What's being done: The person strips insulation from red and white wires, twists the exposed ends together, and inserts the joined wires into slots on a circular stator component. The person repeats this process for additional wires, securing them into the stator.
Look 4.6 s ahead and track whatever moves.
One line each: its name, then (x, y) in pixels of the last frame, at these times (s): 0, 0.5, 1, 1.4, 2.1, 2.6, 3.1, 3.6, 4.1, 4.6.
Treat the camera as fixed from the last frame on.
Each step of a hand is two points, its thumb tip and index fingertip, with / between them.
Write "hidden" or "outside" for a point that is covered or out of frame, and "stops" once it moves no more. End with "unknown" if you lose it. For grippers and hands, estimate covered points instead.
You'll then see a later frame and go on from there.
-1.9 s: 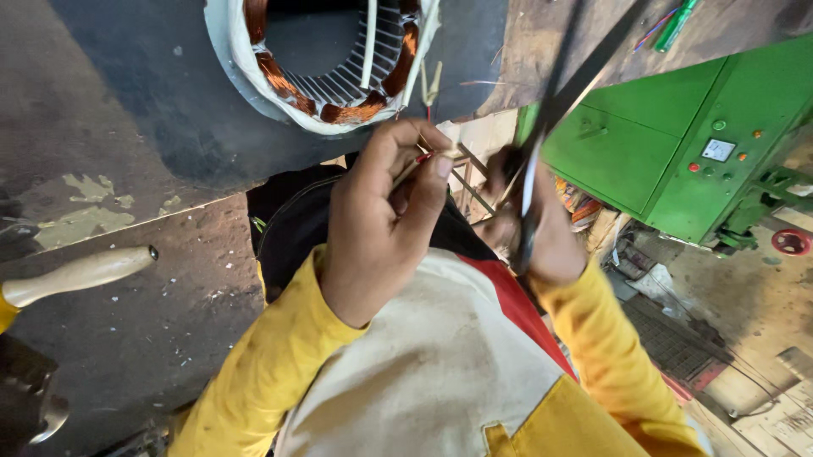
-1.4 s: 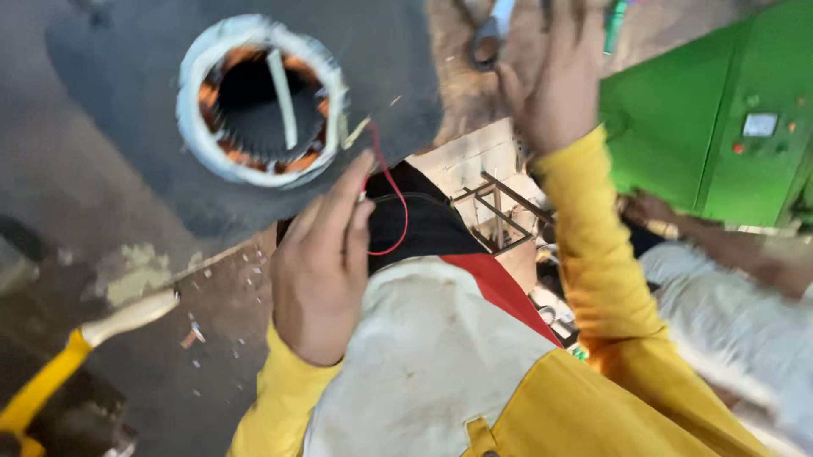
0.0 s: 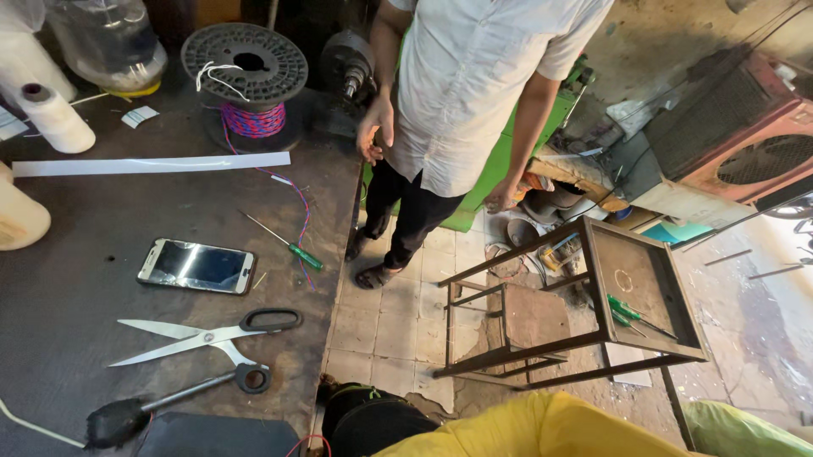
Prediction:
red wire with white sleeve: hidden hidden (282, 434) outside outside outside outside outside outside outside

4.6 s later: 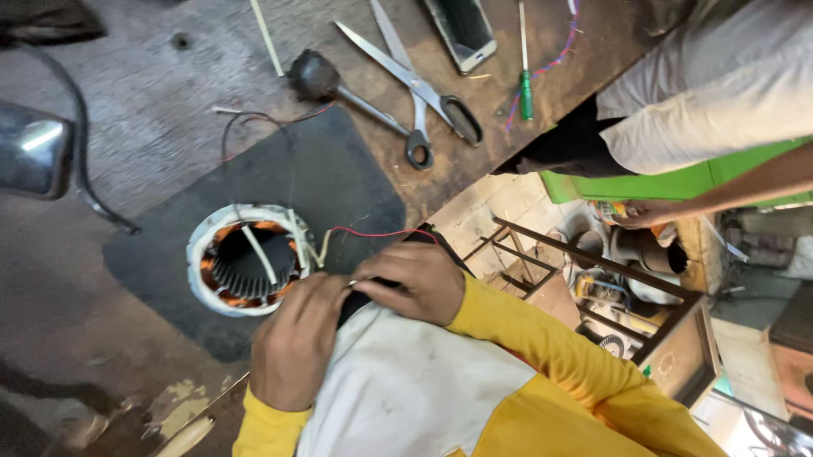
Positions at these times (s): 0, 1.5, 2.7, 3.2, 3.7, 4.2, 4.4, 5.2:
red wire with white sleeve: (352, 283) (340, 284) (318, 306) (326, 316) (293, 315) (287, 310) (278, 314) (282, 316)
left hand: (343, 296)/(337, 275) (320, 294)/(320, 276) (297, 323)/(282, 316) (299, 340)/(291, 323) (290, 329)/(275, 334) (281, 330)/(263, 341) (281, 327)/(261, 342) (292, 326)/(276, 339)
right hand: (364, 290)/(361, 277) (361, 295)/(361, 284) (292, 285)/(274, 278) (306, 306)/(292, 304) (293, 302)/(275, 302) (300, 306)/(274, 292) (301, 294)/(282, 292) (288, 290)/(274, 301)

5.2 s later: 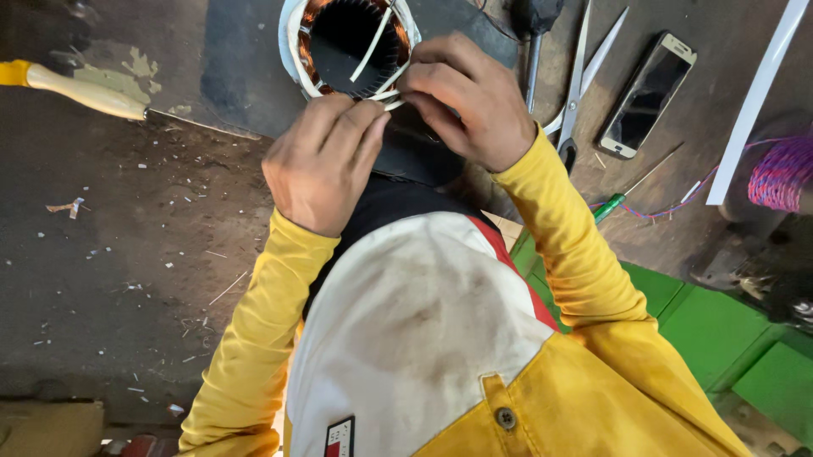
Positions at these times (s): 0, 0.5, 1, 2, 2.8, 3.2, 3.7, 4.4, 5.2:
red wire with white sleeve: (394, 105) (386, 108) (388, 116) (374, 117) (371, 108) (375, 108) (373, 104) (372, 97) (369, 98)
left hand: (386, 122)/(375, 109) (372, 122)/(363, 112) (373, 126)/(358, 118) (339, 137)/(347, 123) (346, 127)/(354, 105) (354, 117)/(346, 102) (360, 84)/(340, 88) (364, 117)/(352, 81) (365, 101)/(348, 69)
right hand: (413, 99)/(413, 86) (418, 95)/(407, 91) (413, 103)/(408, 93) (404, 111)/(400, 101) (404, 105)/(402, 92) (403, 103)/(404, 91) (402, 105)/(401, 89) (406, 105)/(401, 89) (402, 102)/(394, 86)

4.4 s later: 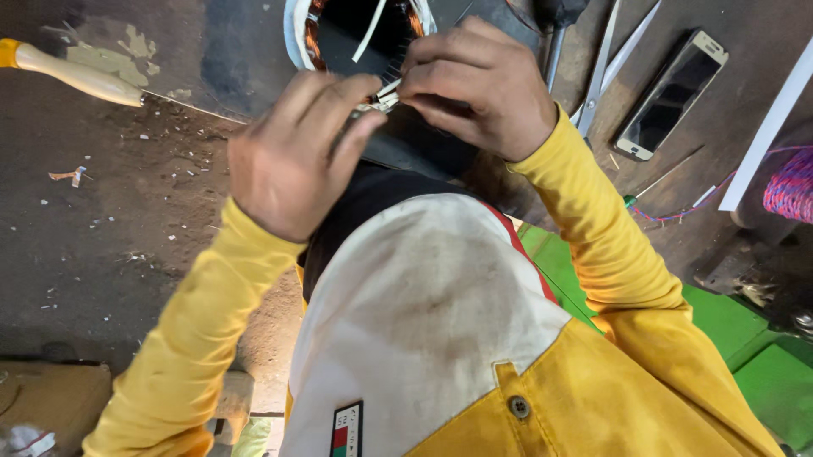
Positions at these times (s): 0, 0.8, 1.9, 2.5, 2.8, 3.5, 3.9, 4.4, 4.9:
left hand: (377, 119)/(366, 82) (379, 104)/(363, 70) (361, 100)/(373, 84) (356, 117)/(349, 97) (350, 109)/(352, 92) (361, 108)/(347, 98) (356, 108)/(352, 93) (333, 69)/(331, 65) (334, 71)/(334, 71)
right hand: (419, 108)/(416, 92) (416, 105)/(409, 88) (411, 101)/(412, 84) (414, 102)/(404, 85) (413, 107)/(403, 86) (413, 109)/(409, 87) (414, 108)/(407, 88) (416, 109)/(402, 77) (417, 113)/(401, 81)

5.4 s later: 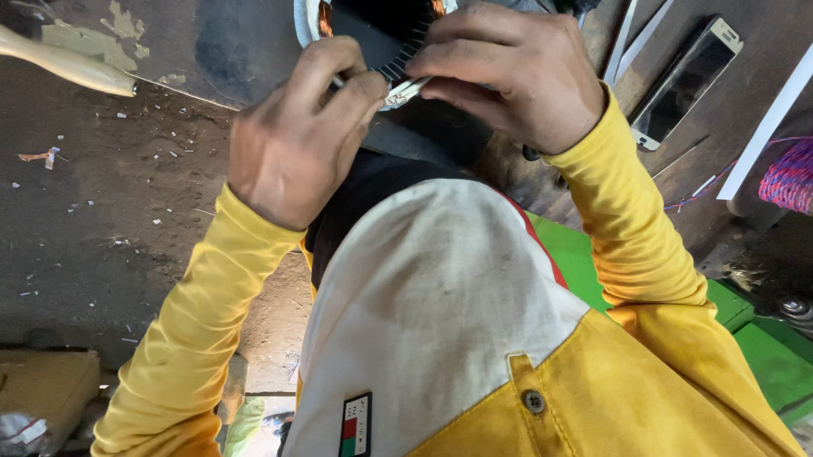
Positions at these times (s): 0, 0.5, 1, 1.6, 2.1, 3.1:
red wire with white sleeve: (404, 93) (402, 82) (400, 78) (400, 70) (397, 72) (405, 69)
left hand: (370, 103)/(371, 85) (382, 84)/(373, 73) (392, 90)/(377, 69) (382, 68)/(371, 56) (374, 70)/(373, 60) (382, 69)/(382, 49)

